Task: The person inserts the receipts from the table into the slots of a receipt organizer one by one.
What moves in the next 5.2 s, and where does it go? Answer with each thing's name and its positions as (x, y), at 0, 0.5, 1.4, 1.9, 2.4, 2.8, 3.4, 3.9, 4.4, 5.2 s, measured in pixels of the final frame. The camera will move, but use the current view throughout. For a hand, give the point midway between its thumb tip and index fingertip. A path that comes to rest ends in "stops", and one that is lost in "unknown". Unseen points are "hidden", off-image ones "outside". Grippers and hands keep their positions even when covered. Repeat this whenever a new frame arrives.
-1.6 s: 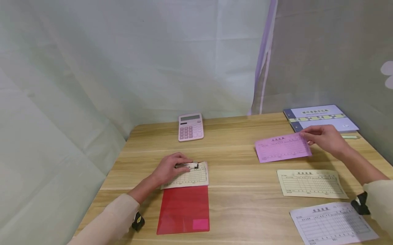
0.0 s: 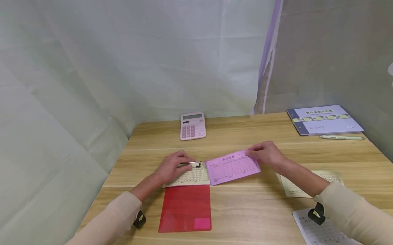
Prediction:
pink receipt: (233, 167) (215, 170) (196, 182) (192, 184) (190, 180) (190, 181) (188, 179) (191, 175) stops
right hand: (240, 153) (223, 155) (203, 162) (199, 165) (198, 165) (197, 164) (198, 166) (199, 166) (198, 165) (200, 162)

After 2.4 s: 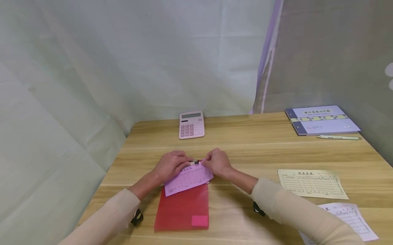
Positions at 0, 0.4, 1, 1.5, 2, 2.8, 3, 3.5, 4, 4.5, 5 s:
right hand: (197, 164) (195, 163) (196, 165) (198, 165) (197, 164) (199, 161) (198, 166) (198, 166) (201, 163) (227, 146) (281, 152)

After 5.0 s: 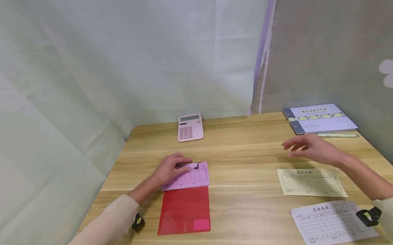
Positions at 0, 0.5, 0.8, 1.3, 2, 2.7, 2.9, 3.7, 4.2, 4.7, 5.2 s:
yellow receipt: (311, 182) (311, 182) (306, 179) (295, 168) (234, 169) (230, 170) (230, 171) (203, 177) (193, 180) (187, 183) (186, 181)
right hand: (279, 151) (316, 165) (320, 170) (316, 159) (249, 155) (242, 159) (243, 157) (214, 161) (203, 163) (198, 167) (197, 166)

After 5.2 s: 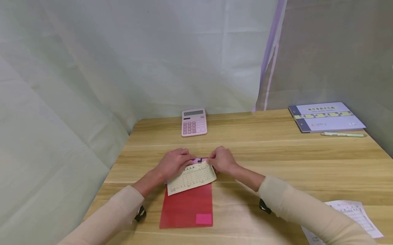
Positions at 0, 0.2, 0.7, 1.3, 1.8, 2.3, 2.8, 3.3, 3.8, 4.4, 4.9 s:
right hand: (201, 162) (201, 162) (202, 160) (202, 162) (201, 163) (201, 163) (201, 163) (201, 160) (201, 163) (204, 158) (242, 139)

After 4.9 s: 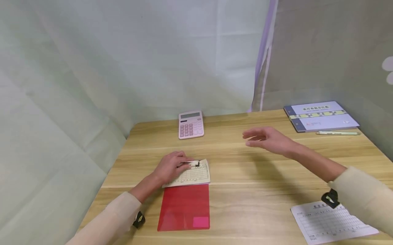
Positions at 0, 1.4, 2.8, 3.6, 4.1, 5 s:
white receipt: (329, 223) (335, 222) (258, 178) (249, 178) (250, 173) (228, 154)
right hand: (238, 140) (331, 203) (259, 163) (258, 168) (261, 160) (241, 143)

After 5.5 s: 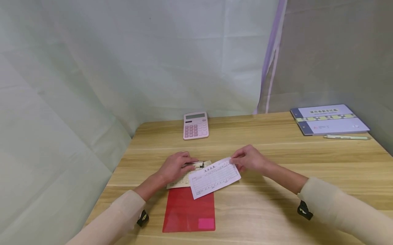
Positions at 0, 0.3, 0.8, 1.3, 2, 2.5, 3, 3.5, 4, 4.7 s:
white receipt: (214, 178) (212, 181) (209, 185) (202, 184) (194, 185) (192, 178) stops
right hand: (224, 163) (219, 164) (215, 163) (208, 163) (202, 166) (202, 164) stops

